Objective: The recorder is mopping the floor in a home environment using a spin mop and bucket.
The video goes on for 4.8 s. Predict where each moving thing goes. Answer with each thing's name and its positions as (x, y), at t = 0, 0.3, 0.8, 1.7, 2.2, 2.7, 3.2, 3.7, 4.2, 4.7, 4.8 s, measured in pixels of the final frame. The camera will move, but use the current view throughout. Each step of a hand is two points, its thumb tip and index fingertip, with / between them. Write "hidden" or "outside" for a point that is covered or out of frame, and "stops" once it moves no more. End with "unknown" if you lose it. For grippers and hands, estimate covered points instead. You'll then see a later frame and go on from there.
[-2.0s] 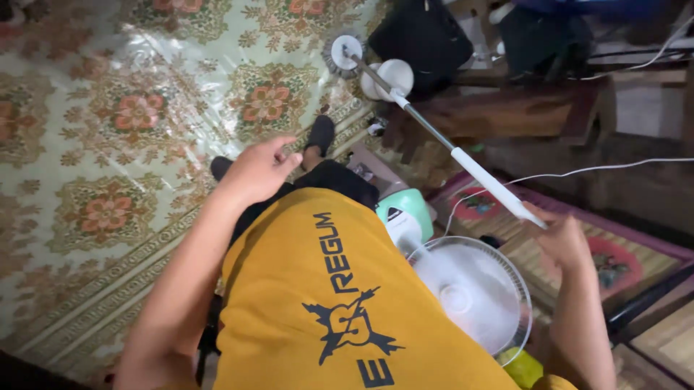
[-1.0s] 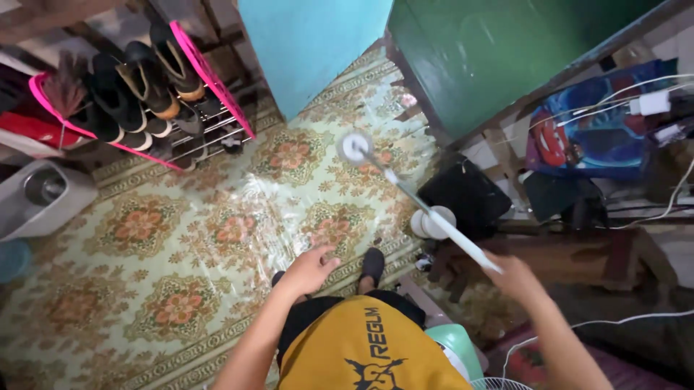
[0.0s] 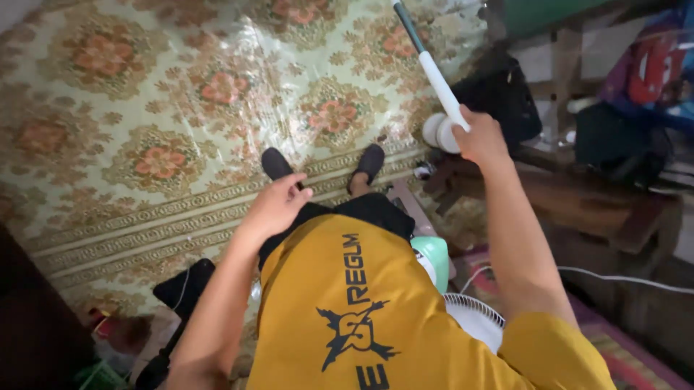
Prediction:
spin mop with white handle: (413, 36) (446, 159) (400, 138) (359, 166) (307, 41) (360, 135) (349, 139) (315, 96) (215, 167) (255, 111) (310, 103)
left hand: (311, 195)/(305, 179) (331, 174)/(326, 158) (333, 180)/(330, 164) (299, 177)/(298, 163) (256, 211)/(251, 196) (292, 177)/(290, 161) (296, 181)/(294, 164) (241, 228)/(236, 217) (254, 218)/(249, 206) (266, 205)/(264, 190) (284, 202)/(279, 188)
right hand: (456, 125)/(462, 107) (533, 272)/(535, 249) (467, 240)/(471, 221) (420, 273)/(428, 256) (341, 85)/(343, 76) (435, 239)/(439, 216) (421, 237)/(428, 214) (426, 154)/(414, 126) (320, 182)/(311, 166) (352, 159)/(350, 139) (409, 170)/(405, 146)

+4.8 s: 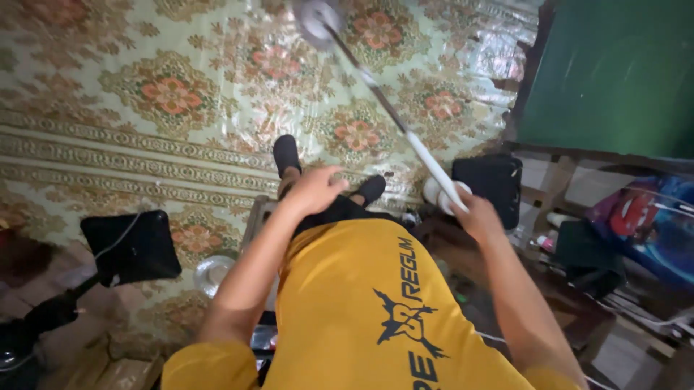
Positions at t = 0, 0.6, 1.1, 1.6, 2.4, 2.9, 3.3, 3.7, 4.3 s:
spin mop with white handle: (390, 110) (369, 93) (237, 49) (412, 123) (352, 89) (335, 94) (414, 145) (268, 61) (280, 42)
left hand: (345, 182)/(339, 168) (299, 183)/(296, 173) (218, 172)/(212, 161) (313, 177)/(307, 163) (324, 187)/(316, 170) (304, 175)/(295, 161) (351, 178)/(342, 163) (317, 190)/(309, 177) (207, 167)/(205, 158)
right hand: (450, 204)/(453, 183) (444, 190)/(443, 163) (254, 69)/(252, 50) (486, 214)/(489, 204) (428, 159)/(435, 154) (423, 157)/(426, 151) (517, 209)/(521, 200) (346, 132)/(342, 116) (379, 114)/(379, 103)

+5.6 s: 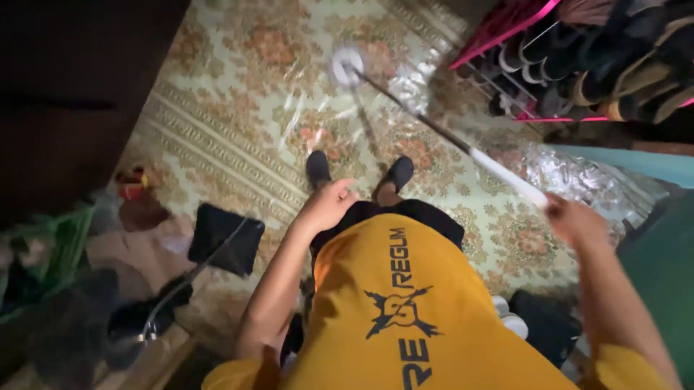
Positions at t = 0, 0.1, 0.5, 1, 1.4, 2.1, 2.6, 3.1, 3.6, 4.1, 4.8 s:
spin mop with white handle: (445, 132) (458, 160) (343, 90) (241, 60) (406, 205) (302, 167) (244, 136) (369, 275) (219, 149) (270, 200) (342, 180)
left hand: (356, 199)/(352, 184) (347, 190)/(345, 175) (303, 182)/(304, 168) (265, 209)/(267, 196) (322, 253)/(325, 248) (243, 270)/(237, 265) (169, 246)/(166, 244) (201, 257)/(196, 250) (172, 255)/(167, 252) (188, 259)/(183, 256) (211, 260)/(206, 255)
right hand: (546, 209)/(547, 192) (562, 240)/(563, 221) (420, 162)/(429, 150) (304, 120)/(302, 111) (489, 307)/(490, 288) (345, 247)/(362, 249) (295, 219)/(307, 219) outside (271, 227)/(288, 228) (319, 288)/(332, 298) (326, 271)/(325, 285)

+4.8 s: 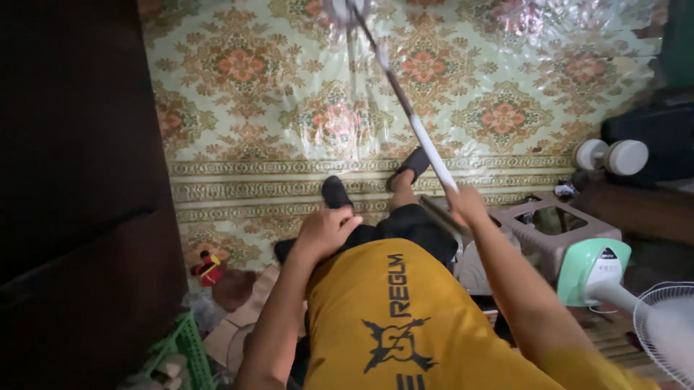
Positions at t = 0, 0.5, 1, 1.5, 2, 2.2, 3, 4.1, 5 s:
spin mop with white handle: (401, 95) (399, 50) (423, 156) (423, 37) (529, 121) (573, 131) outside outside outside
left hand: (360, 219)/(349, 221) (340, 229)/(331, 233) (385, 209)/(376, 209) (395, 218)/(387, 214) (510, 166)/(499, 164) (551, 151)/(540, 149) (665, 11)/(651, 12) outside outside
right hand: (446, 185)/(451, 202) (440, 132)/(443, 121) (463, 270)/(461, 257) (457, 128)/(460, 118) (600, 217)/(603, 205) (621, 226)/(632, 215) outside outside outside

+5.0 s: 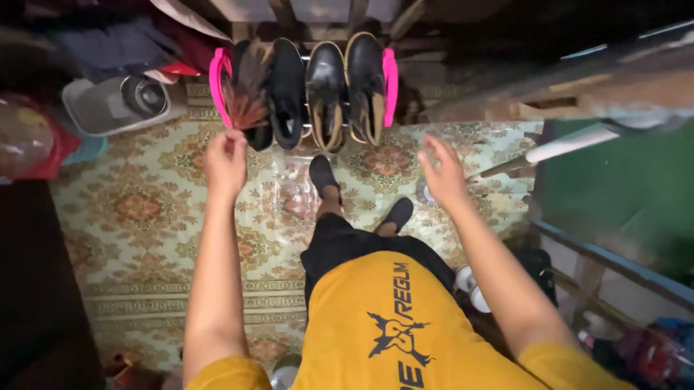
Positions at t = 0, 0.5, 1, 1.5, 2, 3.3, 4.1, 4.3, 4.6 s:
pink shoe rack with shoes: (305, 95) (331, 119) (346, 133) (238, 165) (91, 244) (135, 315) stops
left hand: (246, 140)/(247, 141) (219, 103)/(224, 104) (217, 140)/(223, 140) (72, 249)/(88, 246) outside outside outside/(239, 383) (289, 344)/(304, 332) (427, 232)/(454, 207)
right hand: (421, 155)/(427, 137) (402, 104)/(395, 105) (396, 141)/(389, 142) (256, 156)/(255, 160) (45, 206)/(50, 207) (91, 270)/(99, 260) (376, 379)/(385, 369) (415, 384)/(429, 374) (474, 385)/(490, 377)

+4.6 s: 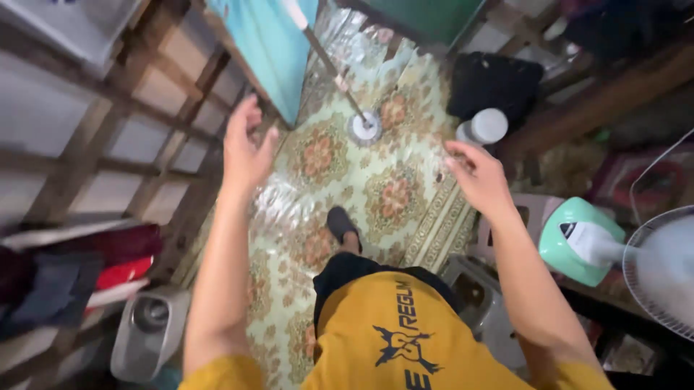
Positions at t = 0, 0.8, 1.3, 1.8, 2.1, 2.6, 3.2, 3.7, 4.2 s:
spin mop with white handle: (322, 56) (347, 15) (497, 60) (447, 136) (466, 156) (458, 126) (492, 107) (531, 144) (472, 95)
left hand: (274, 132)/(252, 98) outside (486, 113)/(486, 102) (509, 235)/(507, 225) (470, 300)/(466, 292) (476, 269)/(470, 261) (511, 227)/(506, 217) (525, 222)/(522, 213) (525, 244)/(517, 249)
right hand: (450, 160)/(451, 142) (492, 145)/(489, 138) (457, 109)/(442, 128) (466, 171)/(455, 158) (532, 206)/(524, 203) (525, 170)/(513, 161) (589, 147)/(573, 132) (659, 190)/(647, 173) (502, 110)/(496, 98)

